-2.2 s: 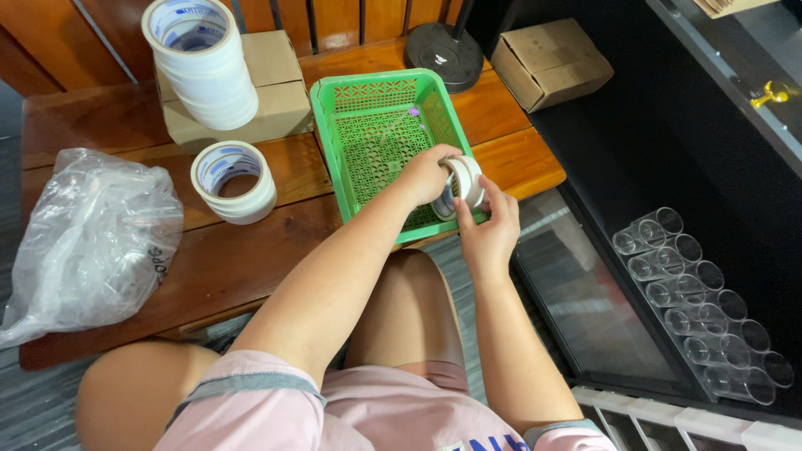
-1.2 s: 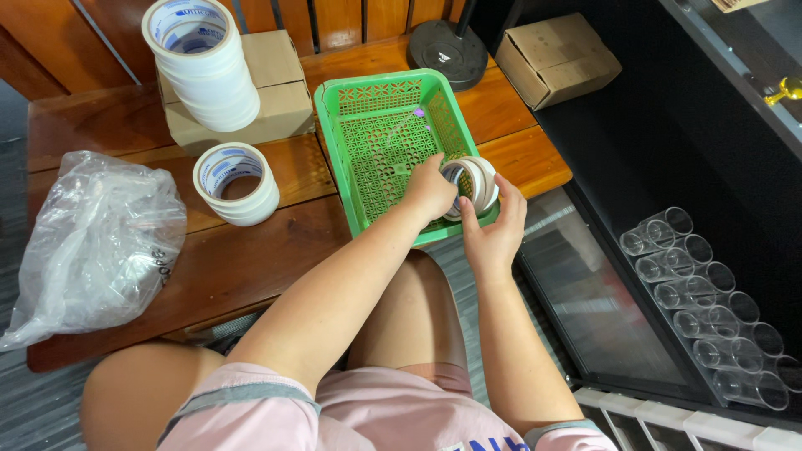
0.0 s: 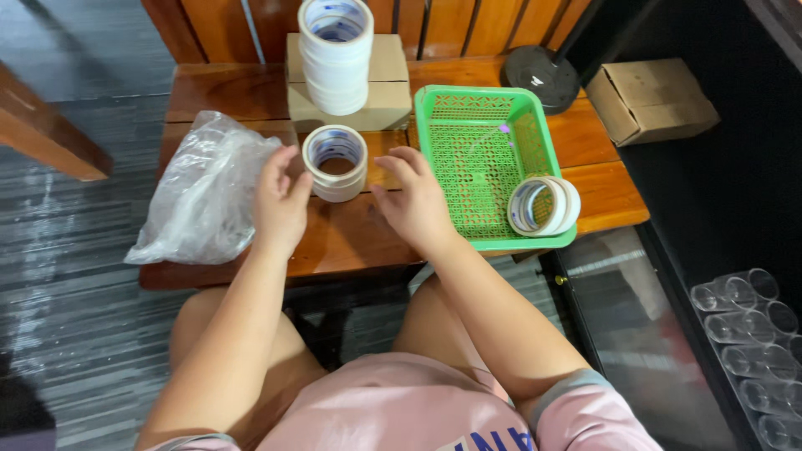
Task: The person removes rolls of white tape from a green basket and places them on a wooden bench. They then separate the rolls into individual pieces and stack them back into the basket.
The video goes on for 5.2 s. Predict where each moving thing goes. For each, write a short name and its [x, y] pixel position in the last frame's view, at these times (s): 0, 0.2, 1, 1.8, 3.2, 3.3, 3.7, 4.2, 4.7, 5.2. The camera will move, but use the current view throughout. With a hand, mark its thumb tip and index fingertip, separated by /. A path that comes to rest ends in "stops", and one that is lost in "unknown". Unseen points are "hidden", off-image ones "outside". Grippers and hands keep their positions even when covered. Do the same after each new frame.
white tape roll: [335, 153] [336, 154] [337, 155] [336, 156] [343, 145] [355, 145] [439, 163] [509, 192] [523, 202] [528, 205]
left hand: [309, 174]/[294, 148] [321, 173]/[305, 145] [325, 171]/[302, 138] [326, 171]/[303, 139] [327, 169]/[300, 135] [338, 168]/[311, 133] [427, 176]/[405, 136] [525, 185]/[508, 158] [542, 187]/[517, 167] [546, 191]/[523, 172]
right hand: [375, 188]/[377, 161] [350, 193]/[352, 159] [346, 184]/[350, 172] [348, 186]/[349, 171] [355, 179]/[359, 159] [364, 182]/[370, 159] [451, 198]/[457, 181] [509, 221]/[538, 205] [524, 219]/[544, 207] [529, 226]/[550, 212]

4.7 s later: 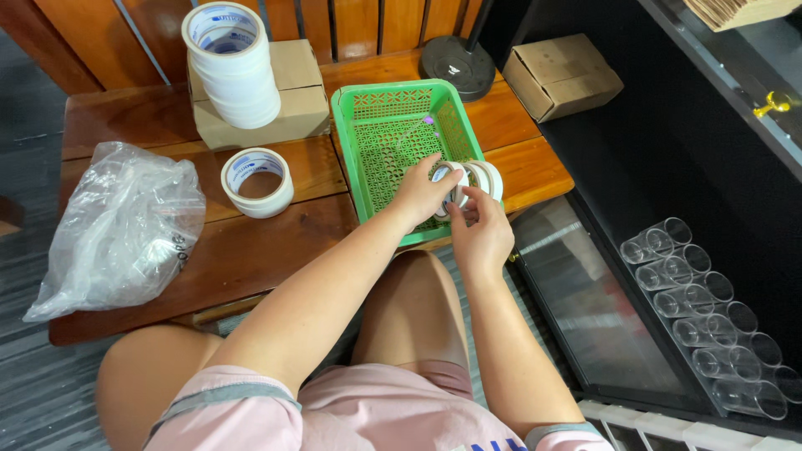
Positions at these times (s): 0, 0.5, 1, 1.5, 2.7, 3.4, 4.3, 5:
left hand: [463, 171]/[441, 155] [468, 174]/[448, 159] [475, 167]/[466, 162] [475, 164]/[478, 158] [257, 170]/[250, 157] [246, 189]/[226, 166] [265, 212]/[228, 174] [265, 212]/[231, 175]
right hand: [450, 205]/[466, 190] [458, 211]/[473, 194] [463, 211]/[492, 188] [463, 211]/[500, 189] [330, 197]/[333, 177] [263, 205]/[269, 180] [273, 209]/[270, 179] [275, 206]/[271, 179]

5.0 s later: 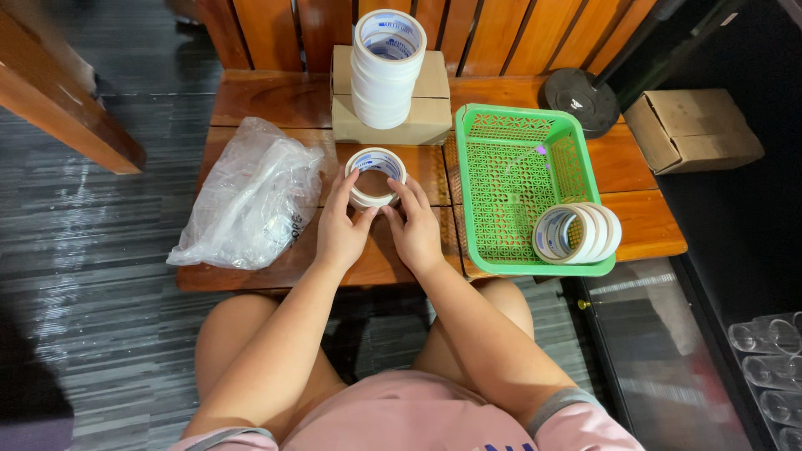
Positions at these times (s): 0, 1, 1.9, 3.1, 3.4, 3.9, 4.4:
white tape roll: [375, 177] [374, 170] [503, 184] [547, 226] [548, 227] [557, 230] [552, 234]
left hand: [374, 209]/[355, 169] [373, 202]/[354, 166] [516, 196]/[501, 152] [575, 215]/[553, 194] [576, 214]/[550, 193] [536, 192]/[518, 164] [351, 171]/[343, 157]
right hand: [385, 205]/[389, 179] [386, 201]/[391, 177] [515, 210]/[530, 193] [562, 247]/[583, 234] [563, 247]/[587, 233] [562, 225]/[585, 213] [409, 224]/[419, 203]

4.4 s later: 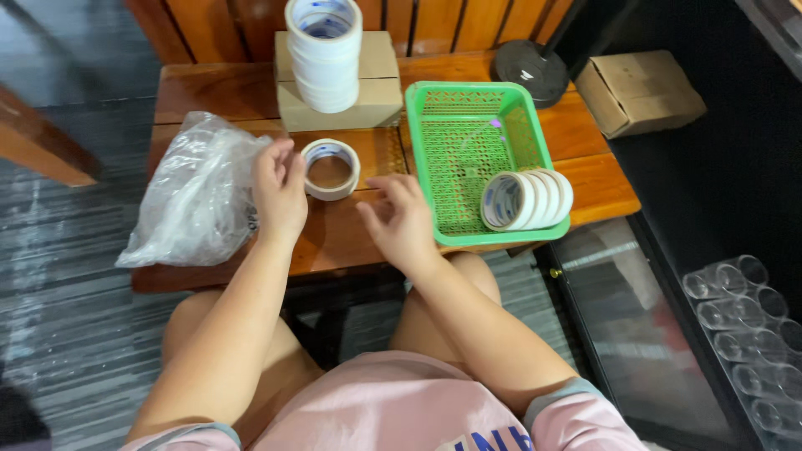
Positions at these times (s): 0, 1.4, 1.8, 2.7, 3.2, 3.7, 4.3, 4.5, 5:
white tape roll: [330, 168] [329, 168] [329, 169] [330, 171] [329, 171] [328, 167] [374, 173] [430, 178] [493, 189]
left hand: [301, 157]/[291, 143] [325, 201]/[310, 174] [325, 200]/[311, 175] [325, 200]/[312, 176] [326, 201]/[311, 176] [324, 199]/[309, 172] [361, 194]/[354, 155] [420, 194]/[423, 147] [486, 180]/[483, 156]
right hand: [362, 204]/[370, 182] [341, 199]/[345, 171] [342, 198]/[346, 172] [344, 197]/[347, 173] [344, 198]/[347, 173] [347, 196]/[347, 172] [394, 206]/[393, 184] [441, 210]/[453, 185] [503, 209]/[525, 195]

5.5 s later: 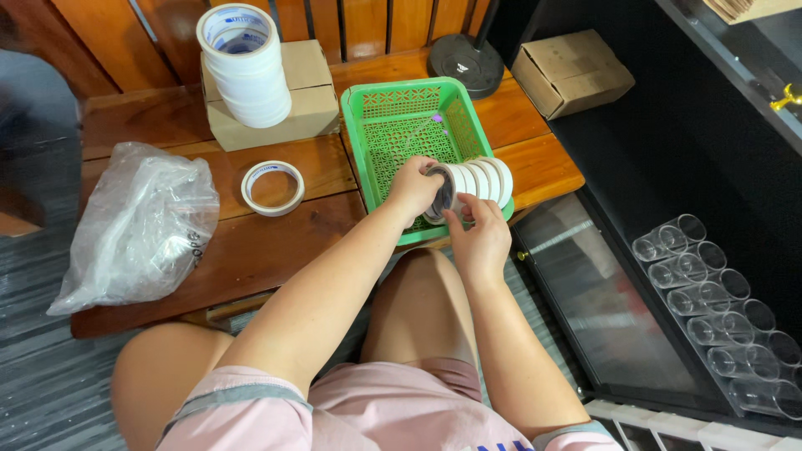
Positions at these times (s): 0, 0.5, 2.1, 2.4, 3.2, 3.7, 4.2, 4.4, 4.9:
left hand: [443, 178]/[438, 166] [443, 180]/[440, 168] [251, 201]/[244, 189] [261, 205]/[245, 187] [275, 212]/[253, 185] [279, 216]/[254, 188] stops
right hand: [448, 212]/[462, 196] [447, 212]/[465, 194] outside/[16, 323] [272, 222]/[278, 193] [288, 211]/[286, 183] [290, 212]/[287, 187] [290, 214]/[290, 186] stops

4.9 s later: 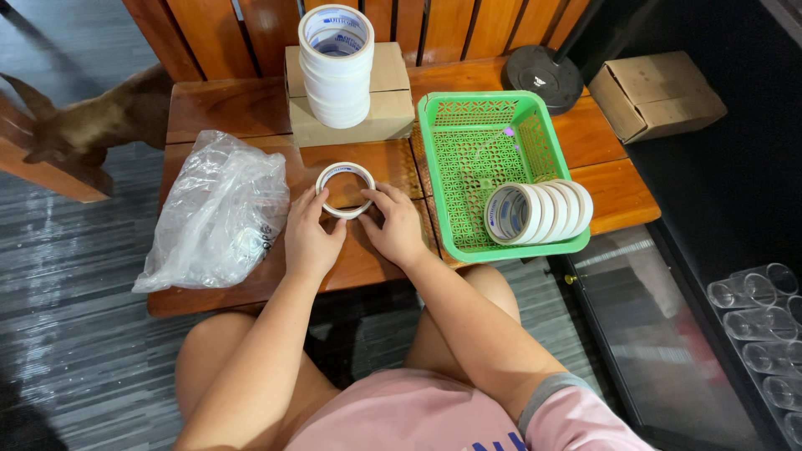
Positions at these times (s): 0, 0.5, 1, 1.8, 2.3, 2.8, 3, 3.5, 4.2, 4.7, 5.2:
white tape roll: [345, 190] [349, 188] [352, 184] [473, 179] [505, 209] [506, 210] [504, 211] [506, 213] [510, 206] stops
left hand: [342, 221]/[325, 190] [345, 217]/[328, 189] [348, 212]/[330, 181] [480, 177]/[475, 142] [519, 188]/[511, 174] [524, 188]/[511, 175] [526, 188]/[511, 178] [524, 184]/[506, 176] [300, 52]/[293, 45] [312, 17]/[304, 8] [326, 6]/outside
right hand: [362, 217]/[362, 192] [375, 210]/[368, 189] [378, 206]/[372, 184] [469, 211]/[494, 180] [503, 227]/[526, 205] [505, 230]/[526, 208] [505, 231]/[527, 209] [510, 225]/[534, 204] [396, 107]/[419, 69] [339, 91]/[376, 17] [346, 84]/[385, 10]

